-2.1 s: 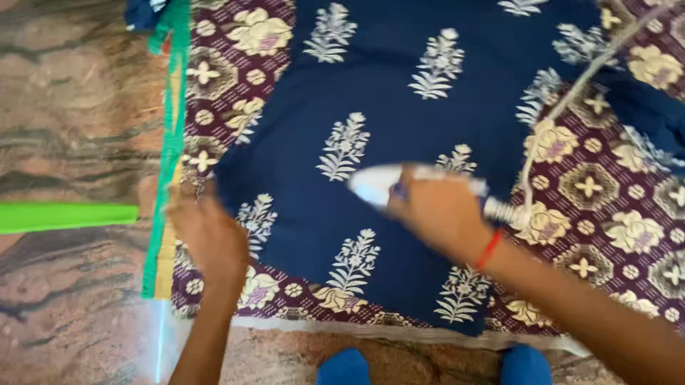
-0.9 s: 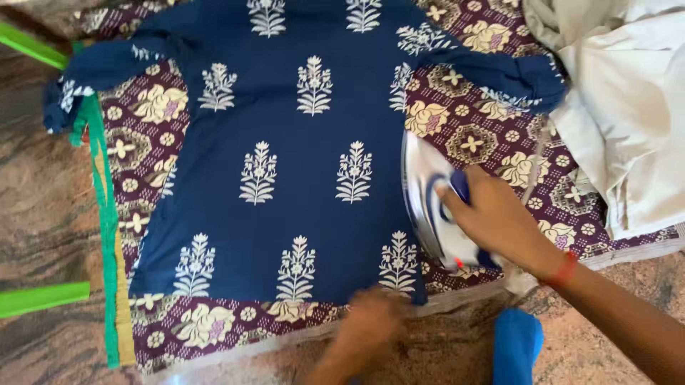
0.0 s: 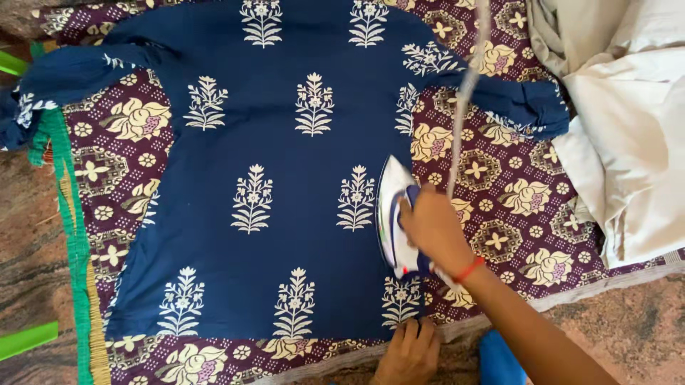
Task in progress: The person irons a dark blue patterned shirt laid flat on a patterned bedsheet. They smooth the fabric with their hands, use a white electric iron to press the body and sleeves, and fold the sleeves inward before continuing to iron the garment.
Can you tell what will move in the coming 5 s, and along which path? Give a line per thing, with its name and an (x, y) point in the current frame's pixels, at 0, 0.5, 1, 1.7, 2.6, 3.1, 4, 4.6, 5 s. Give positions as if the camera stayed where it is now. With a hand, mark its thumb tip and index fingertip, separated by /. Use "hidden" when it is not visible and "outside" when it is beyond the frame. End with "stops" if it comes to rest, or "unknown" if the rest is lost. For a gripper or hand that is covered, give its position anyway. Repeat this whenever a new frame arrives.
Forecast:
white and blue electric iron: (400, 219) (405, 190) (397, 248) (401, 194) (376, 159) (371, 280) (334, 195) (307, 218) (310, 136)
dark blue floral-print shirt: (305, 152) (311, 156) (309, 171) (311, 171) (307, 167) (312, 193) (314, 182) (311, 192) (300, 185)
left hand: (437, 343)/(430, 327) (427, 337)/(430, 314) (428, 362)/(424, 349) (441, 363)/(432, 357) (434, 366)/(430, 354) (438, 364)/(432, 353) (177, 231)/(168, 249) (144, 317)/(140, 316) (110, 325)/(119, 322)
right hand: (401, 189)/(419, 194) (404, 168)/(425, 173) (393, 227)/(411, 231) (402, 171)/(420, 177) (360, 163)/(378, 147) (358, 313)/(358, 288) (319, 187)/(339, 175) (291, 217)/(305, 195) (289, 130)/(309, 119)

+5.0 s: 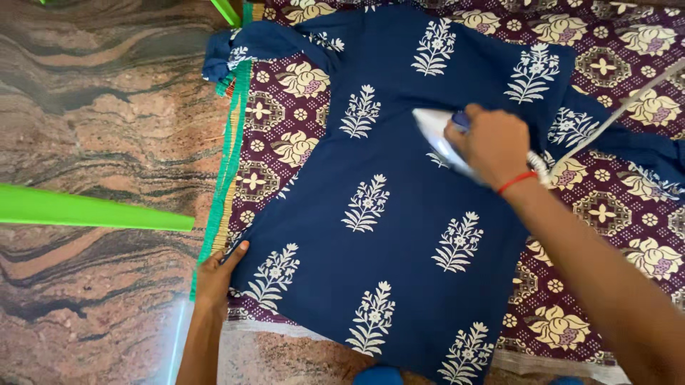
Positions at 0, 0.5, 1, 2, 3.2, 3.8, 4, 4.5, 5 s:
white and blue electric iron: (460, 141) (387, 249) (444, 149) (365, 199) (454, 185) (453, 164) (443, 245) (441, 243) (475, 155)
dark blue floral-print shirt: (428, 184) (430, 184) (426, 184) (409, 184) (416, 198) (409, 195) (404, 198) (399, 198) (399, 201)
left hand: (244, 245)/(246, 247) (260, 272)/(252, 266) (251, 254)/(241, 270) (201, 270)/(195, 282) (427, 357)/(421, 342) (477, 349)/(476, 346) (476, 360)/(473, 353) (453, 368)/(451, 348) (461, 382)/(457, 374)
right hand: (443, 131)/(463, 126) (365, 264)/(378, 243) (427, 141)/(446, 133) (347, 196)/(357, 176) (456, 184)/(470, 171) (460, 163)/(479, 155) (437, 253)/(447, 235) (437, 251)/(443, 229) (468, 157)/(483, 146)

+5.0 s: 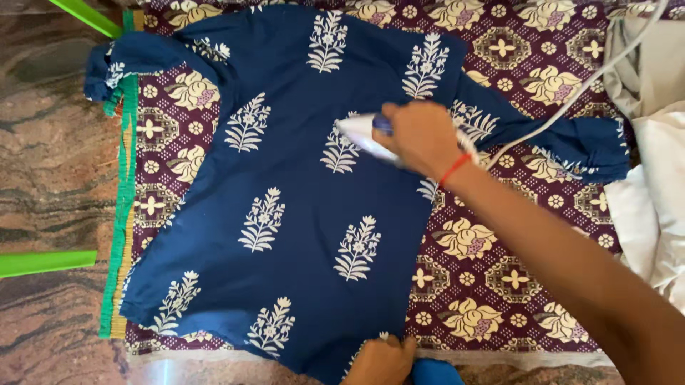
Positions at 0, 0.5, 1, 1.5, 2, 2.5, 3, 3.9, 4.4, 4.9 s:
white and blue electric iron: (390, 137) (369, 232) (362, 184) (414, 103) (389, 134) (490, 107) outside (513, 16) stops
dark blue floral-print shirt: (329, 190) (324, 205) (327, 199) (327, 199) (327, 199) (327, 199) (327, 199) (327, 199) (327, 199) (334, 198)
left hand: (403, 357)/(400, 351) (405, 372)/(402, 367) (298, 230)/(286, 213) (275, 215)/(233, 196) (271, 213)/(231, 195) (268, 208)/(235, 192) (343, 178)/(325, 156) (335, 191)/(332, 169) (235, 142)/(208, 139) (219, 138)/(213, 159)
right hand: (370, 143)/(385, 130) (359, 254)/(368, 238) (354, 183)/(370, 168) (408, 92)/(430, 91) (390, 147)/(399, 131) (501, 77)/(523, 107) outside (558, 125)/(583, 118) (528, 160)/(528, 158) (438, 205)/(436, 214)

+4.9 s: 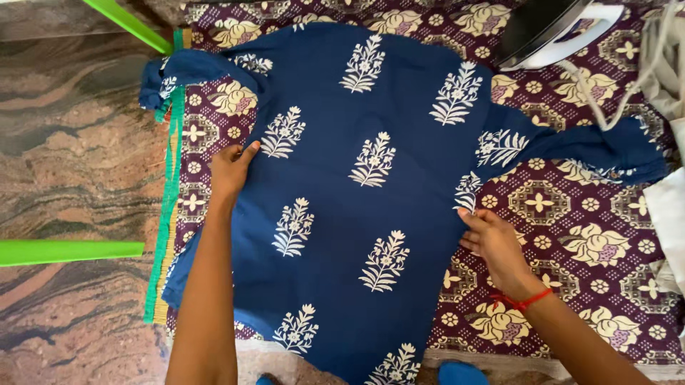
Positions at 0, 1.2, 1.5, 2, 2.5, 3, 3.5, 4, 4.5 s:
dark blue floral-print shirt: (360, 201) (349, 9) (379, 127) (384, 193) (381, 208) (378, 209) (377, 205) (380, 205) (380, 197)
right hand: (462, 212)/(460, 220) (600, 41)/(613, 51) (506, 187)/(501, 186) (493, 257)/(496, 264) (538, 138)/(536, 143) (548, 109)/(550, 114) (628, 169)/(652, 175) (481, 140)/(494, 138) (487, 130)/(508, 129)

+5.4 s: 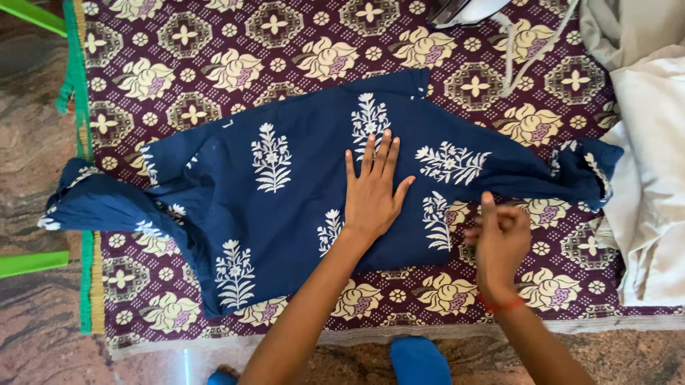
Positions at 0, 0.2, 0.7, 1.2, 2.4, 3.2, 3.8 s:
dark blue floral-print shirt: (326, 192) (326, 190) (328, 201) (334, 189) (332, 196) (345, 198) (334, 184)
left hand: (413, 177)/(395, 138) (409, 172)/(395, 133) (401, 169)/(389, 133) (218, 220)/(194, 204) (212, 270)/(199, 270) (231, 178)/(213, 178) (177, 171)/(149, 160)
right hand: (479, 204)/(480, 212) (441, 241)/(450, 244) (444, 250)/(454, 255) (305, 302)/(284, 268) (434, 241)/(455, 257) (242, 149)/(247, 141) (230, 289)/(211, 248)

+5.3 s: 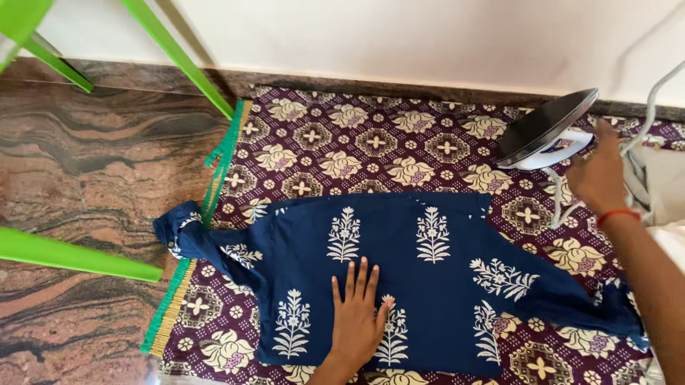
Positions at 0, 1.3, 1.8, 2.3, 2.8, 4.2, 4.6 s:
white and blue electric iron: (548, 134) (379, 308) (396, 313) (409, 287) (418, 269) (383, 246) (355, 231)
left hand: (388, 297)/(372, 265) (297, 333)/(279, 302) (297, 339)/(279, 304) (298, 343)/(280, 305) (285, 313)/(275, 278) (296, 205)/(288, 207) (287, 228)/(281, 216)
right hand: (585, 155)/(604, 126) (366, 321)/(370, 293) (393, 316)/(389, 300) (398, 290)/(405, 270) (406, 277)/(414, 262) (371, 250)/(392, 237) (345, 227)/(362, 217)

